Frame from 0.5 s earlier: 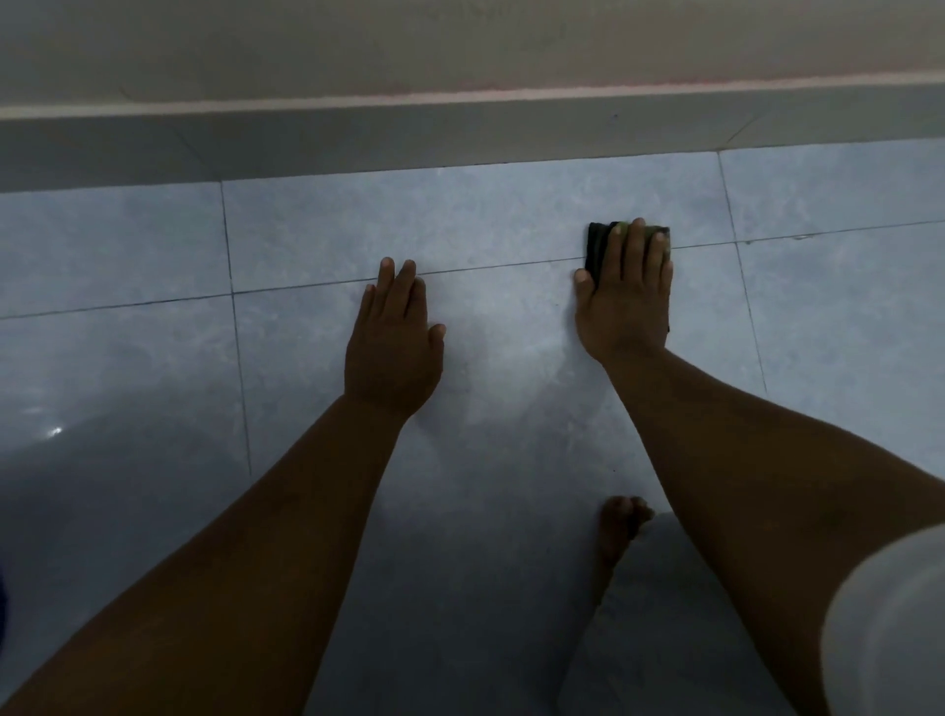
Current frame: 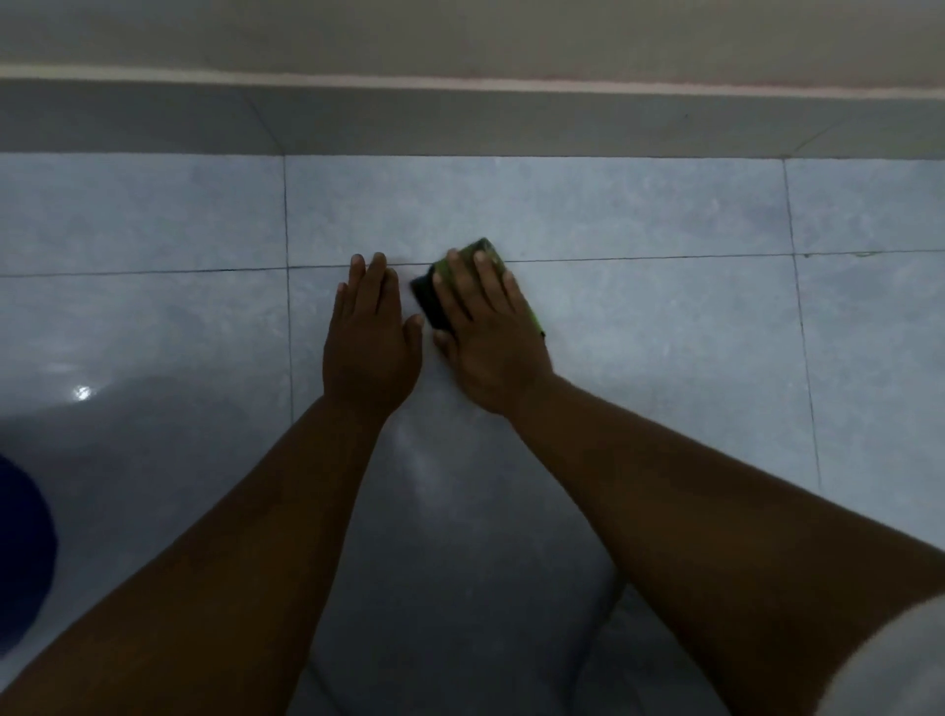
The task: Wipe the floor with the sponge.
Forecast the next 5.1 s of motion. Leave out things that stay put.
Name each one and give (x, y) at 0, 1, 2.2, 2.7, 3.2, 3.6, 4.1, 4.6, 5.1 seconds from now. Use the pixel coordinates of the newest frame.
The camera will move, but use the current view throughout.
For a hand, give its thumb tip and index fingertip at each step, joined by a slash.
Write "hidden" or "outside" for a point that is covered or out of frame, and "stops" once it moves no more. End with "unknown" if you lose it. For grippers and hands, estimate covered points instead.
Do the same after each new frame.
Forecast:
green and black sponge cloth: (475, 295) (541, 274) (387, 425) (310, 249) (360, 234) (215, 347) (236, 223) (202, 271) (122, 354)
left hand: (413, 314)/(383, 272) (317, 359)/(289, 312) (277, 396)/(239, 350) (275, 395)/(238, 349) (217, 415)/(174, 372) (213, 417)/(155, 380) (171, 441)/(105, 413) (179, 438)/(103, 415) (182, 437)/(109, 413)
right hand: (442, 331)/(445, 277) (521, 293)/(509, 240) (398, 470)/(357, 431) (292, 293)/(280, 233) (353, 270)/(323, 218) (237, 382)/(186, 353) (223, 264)/(203, 209) (217, 304)/(173, 266) (150, 388)/(90, 366)

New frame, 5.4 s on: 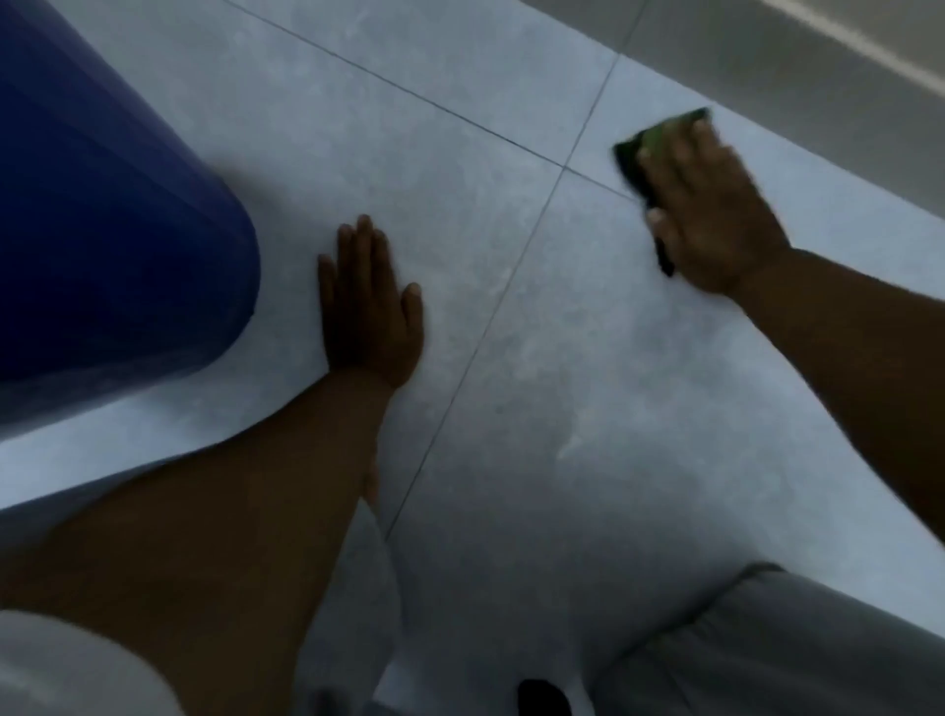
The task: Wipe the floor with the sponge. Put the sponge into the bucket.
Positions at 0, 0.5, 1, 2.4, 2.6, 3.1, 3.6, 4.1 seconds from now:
green and black sponge cloth: (675, 180) (569, 435) (649, 407) (678, 327) (674, 334) outside outside outside
left hand: (412, 284)/(373, 232) (430, 286)/(399, 237) (540, 309)/(521, 248) (665, 277)/(644, 240) (654, 298)/(632, 273) outside outside outside
right hand: (646, 207)/(648, 142) (571, 472)/(542, 431) (624, 444)/(623, 389) (702, 353)/(738, 352) (703, 352)/(729, 351) outside unknown

